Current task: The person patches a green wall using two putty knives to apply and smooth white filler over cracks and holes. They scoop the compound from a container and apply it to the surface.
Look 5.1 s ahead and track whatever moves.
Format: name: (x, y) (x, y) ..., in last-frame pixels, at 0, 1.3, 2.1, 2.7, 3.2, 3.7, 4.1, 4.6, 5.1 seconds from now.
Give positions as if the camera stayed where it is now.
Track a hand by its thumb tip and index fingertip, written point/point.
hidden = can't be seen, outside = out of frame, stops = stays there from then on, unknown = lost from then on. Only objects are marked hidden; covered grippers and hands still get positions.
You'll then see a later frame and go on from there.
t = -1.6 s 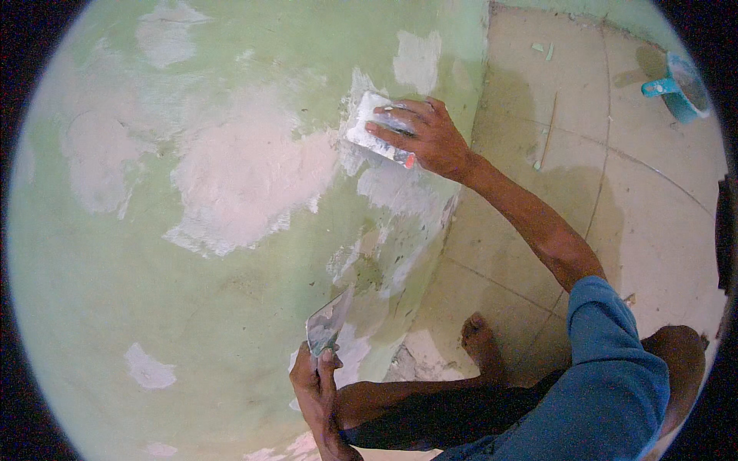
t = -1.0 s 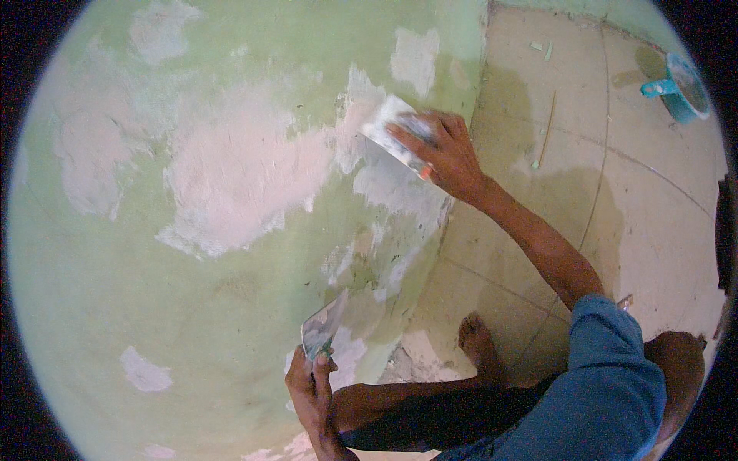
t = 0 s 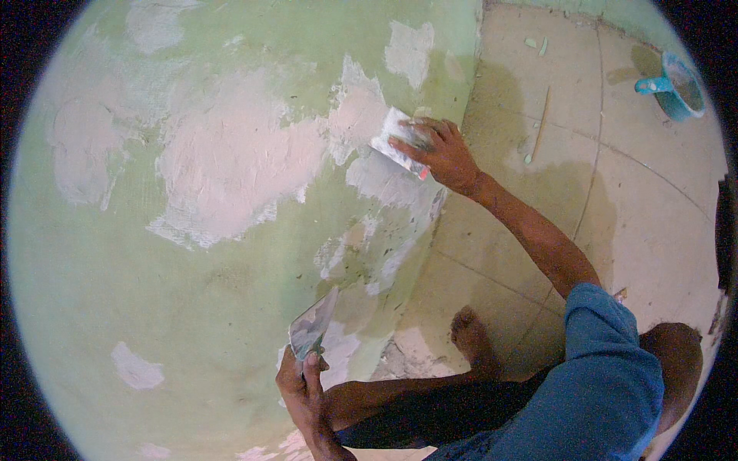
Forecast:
rectangular metal scraper with red grip: (402, 143) (410, 207) (396, 202) (441, 198) (460, 166) (493, 158) (477, 116) (434, 124) (447, 109)
putty knife with green handle: (309, 334) (305, 338) (300, 339) (301, 334) (302, 327) (306, 326) (306, 328) (316, 321) (328, 320)
left hand: (312, 353)/(315, 349) (306, 357)/(314, 353) (303, 359)/(310, 354) (305, 355)/(312, 352) (304, 351)/(313, 350) (305, 346)/(313, 351) (307, 349)/(314, 351) (319, 343)/(321, 345) (325, 339)/(325, 344)
right hand: (420, 158)/(391, 141) (415, 219)/(405, 191) (388, 218)/(391, 186) (448, 206)/(448, 199) (460, 180)/(455, 161) (507, 161)/(493, 156) (476, 130)/(480, 113) (438, 145)/(439, 116) (453, 126)/(448, 106)

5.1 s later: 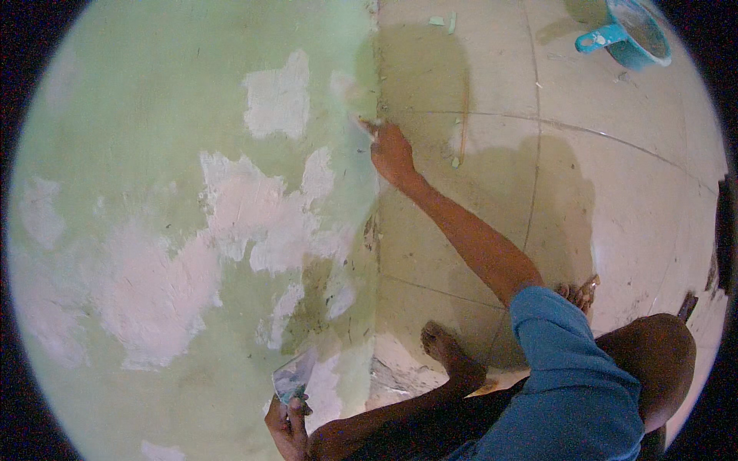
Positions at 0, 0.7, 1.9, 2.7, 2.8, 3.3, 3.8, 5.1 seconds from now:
rectangular metal scraper with red grip: (366, 128) (370, 124) (372, 223) (420, 174) (430, 157) (429, 125) (392, 156) (387, 210)
putty knife with green handle: (293, 380) (295, 378) (298, 354) (392, 288) (379, 296) (300, 332) (314, 348) (254, 355)
left hand: (291, 401)/(298, 397) (296, 396)/(300, 389) (293, 375)/(310, 371) (393, 308)/(384, 286) (382, 316)/(373, 295) (300, 361)/(299, 354) (313, 369)/(322, 363) (264, 376)/(279, 367)
right hand: (376, 144)/(365, 123) (379, 145)/(375, 123) (386, 243)/(378, 231) (432, 188)/(426, 175) (437, 166)/(435, 155) (429, 138)/(431, 137) (388, 173)/(389, 157) (383, 232)/(377, 198)

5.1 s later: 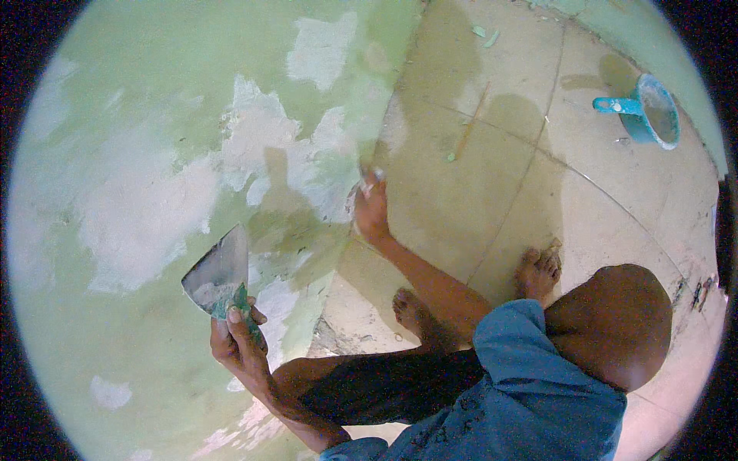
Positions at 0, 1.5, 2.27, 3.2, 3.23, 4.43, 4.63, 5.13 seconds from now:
rectangular metal scraper with red grip: (368, 175) (377, 91) (357, 100) (370, 126) (370, 132) (360, 101) (371, 118) (400, 125)
putty knife with green handle: (223, 288) (255, 292) (262, 286) (267, 283) (267, 282) stops
left hand: (231, 311)/(244, 304) (259, 318)/(266, 311) (262, 310)/(269, 303) (266, 308)/(271, 300) (266, 306)/(272, 299) (269, 308)/(277, 304) (269, 304)/(278, 303) (270, 302)/(279, 301)
right hand: (358, 194)/(362, 162) (367, 105)/(372, 104) (352, 119)/(365, 91) (381, 141)/(369, 119) (382, 144)/(370, 122) (356, 115)/(359, 117) (365, 131)/(368, 127) (402, 131)/(402, 128)

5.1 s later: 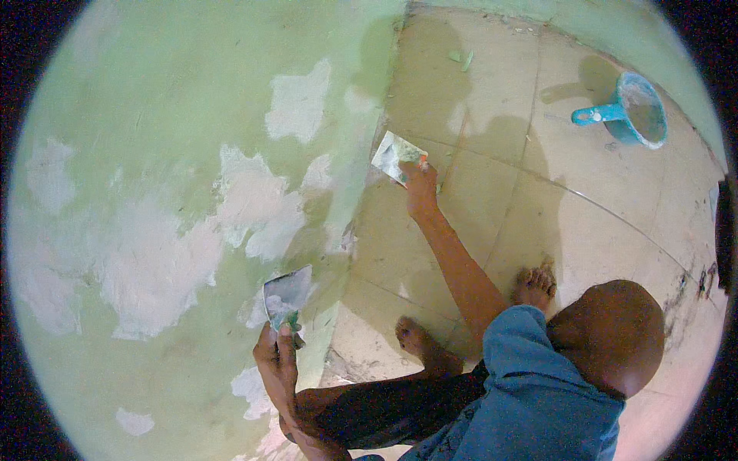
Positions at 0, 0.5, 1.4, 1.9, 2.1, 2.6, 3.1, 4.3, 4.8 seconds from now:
rectangular metal scraper with red grip: (399, 158) (398, 158) (381, 241) (571, 94) (592, 87) (551, 101) (461, 217) (491, 160) (498, 152)
putty knife with green handle: (286, 304) (288, 307) (329, 366) (326, 280) (331, 274) (343, 283) (367, 234) (465, 248) (456, 240)
blue plastic dipper of filler: (635, 111) (635, 111) (635, 111) (635, 111) (635, 111) (565, 71) (454, 145) (476, 110) (476, 110)
left hand: (286, 326)/(294, 327) (285, 329)/(294, 335) (323, 377)/(323, 377) (312, 301)/(315, 301) (317, 291)/(319, 289) (332, 300)/(339, 302) (353, 243)/(374, 241) (459, 260)/(470, 263) (447, 252)/(458, 259)
right hand: (402, 164)/(401, 161) (404, 174)/(406, 162) (379, 242)/(381, 241) (593, 103)/(574, 88) (597, 94)/(589, 91) (564, 111)/(557, 108) (478, 208)/(479, 206) (501, 161)/(505, 156) (505, 150)/(517, 150)

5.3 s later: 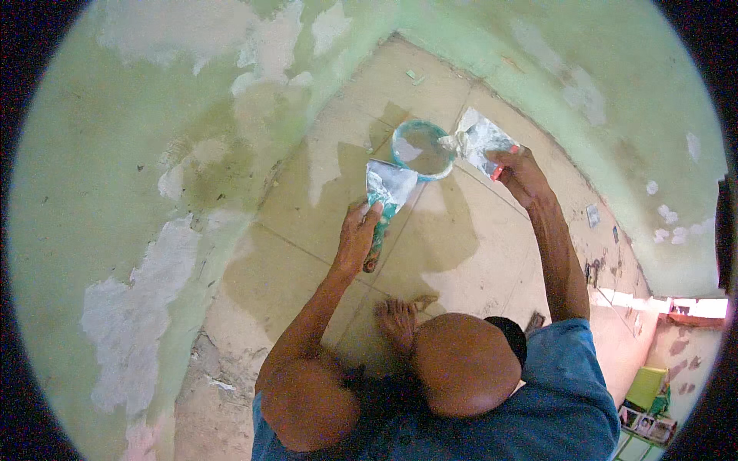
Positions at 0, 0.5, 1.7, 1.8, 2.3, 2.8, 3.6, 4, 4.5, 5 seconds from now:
rectangular metal scraper with red grip: (484, 143) (391, 206) (366, 203) (383, 225) (362, 217) (386, 177) (248, 198) (207, 261) stops
putty knife with green handle: (386, 198) (325, 240) (319, 252) (309, 243) (297, 252) (256, 294) (110, 438) (105, 438) (109, 415) (108, 411)
left hand: (375, 204)/(380, 211) (319, 244)/(337, 252) (300, 257)/(318, 266) (291, 256)/(311, 263) (285, 258)/(289, 278) (243, 309)/(255, 310) (112, 451)/(111, 423) (113, 453)/(125, 437) (116, 433)/(120, 416) (114, 428)/(115, 409)
right hand: (487, 155)/(487, 152) (416, 198)/(395, 200) (385, 216)/(361, 210) (403, 217)/(380, 213) (403, 241)/(368, 236) (394, 192)/(385, 181) (244, 214)/(251, 188) (213, 274)/(208, 232) (214, 278)/(206, 234) (205, 284)/(196, 240)

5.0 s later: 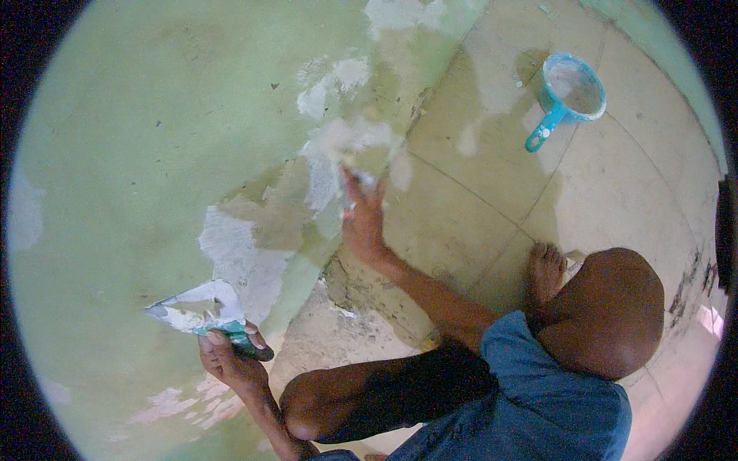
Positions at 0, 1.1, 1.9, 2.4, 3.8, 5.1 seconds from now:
rectangular metal scraper with red grip: (349, 187) (373, 157) (342, 169) (323, 146) (317, 148) (426, 130)
putty knife with green handle: (210, 316) (221, 317) (227, 309) (232, 313) (237, 317) (230, 312)
left hand: (210, 331)/(218, 315) (217, 331)/(225, 315) (220, 326)/(230, 309) (223, 328)/(236, 314) (227, 330)/(238, 313) (223, 326)/(231, 310)
right hand: (344, 207)/(338, 164) (361, 184)/(372, 156) (342, 195)/(337, 152) (324, 169)/(304, 129) (330, 162)/(297, 133) (424, 140)/(426, 132)

